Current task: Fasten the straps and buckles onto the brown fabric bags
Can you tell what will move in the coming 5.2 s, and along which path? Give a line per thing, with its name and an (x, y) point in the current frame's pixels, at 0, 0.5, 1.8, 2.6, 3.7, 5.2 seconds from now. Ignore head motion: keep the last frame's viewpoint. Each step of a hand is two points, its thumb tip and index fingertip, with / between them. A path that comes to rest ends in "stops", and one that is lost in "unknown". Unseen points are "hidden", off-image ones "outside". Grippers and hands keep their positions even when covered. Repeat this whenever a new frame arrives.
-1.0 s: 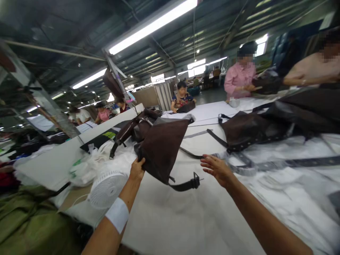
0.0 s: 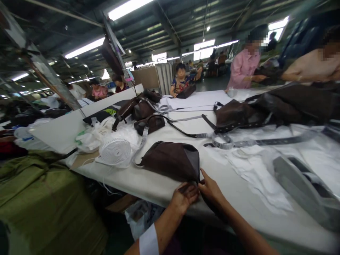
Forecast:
brown fabric bag with black straps: (171, 161) (157, 158) (156, 160) (154, 162) (150, 167) hidden
small clear plastic sleeve: hidden hidden (232, 161) (245, 177) (192, 205) hidden
right hand: (199, 184)/(201, 168) (198, 175)/(190, 162) (213, 167)/(216, 157) (248, 191)/(248, 186) (195, 202)/(194, 197) unknown

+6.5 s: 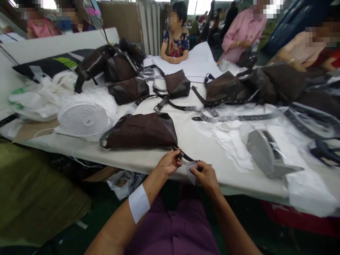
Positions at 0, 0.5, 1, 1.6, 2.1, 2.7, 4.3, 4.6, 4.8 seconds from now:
brown fabric bag with black straps: (141, 132) (139, 131) (138, 133) (138, 135) (139, 138) (142, 134) (145, 139) stops
small clear plastic sleeve: (191, 171) (187, 174) (182, 177) (178, 177) (167, 180) hidden (163, 179) stops
left hand: (182, 153)/(180, 152) (181, 153)/(178, 154) (178, 158)/(176, 157) (177, 162)/(176, 162) (163, 165)/(165, 166) (169, 159)/(168, 159) (167, 172)/(165, 170) (166, 170)/(164, 169) (165, 169)/(163, 166)
right hand: (192, 168)/(194, 172) (188, 169)/(192, 174) (182, 171)/(185, 175) (179, 172)/(182, 175) unknown

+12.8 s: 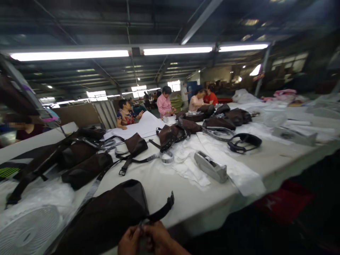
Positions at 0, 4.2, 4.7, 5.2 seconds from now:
brown fabric bag with black straps: (106, 218) hidden (102, 227) (103, 224)
small clear plastic sleeve: (143, 237) hidden (136, 250) (137, 245)

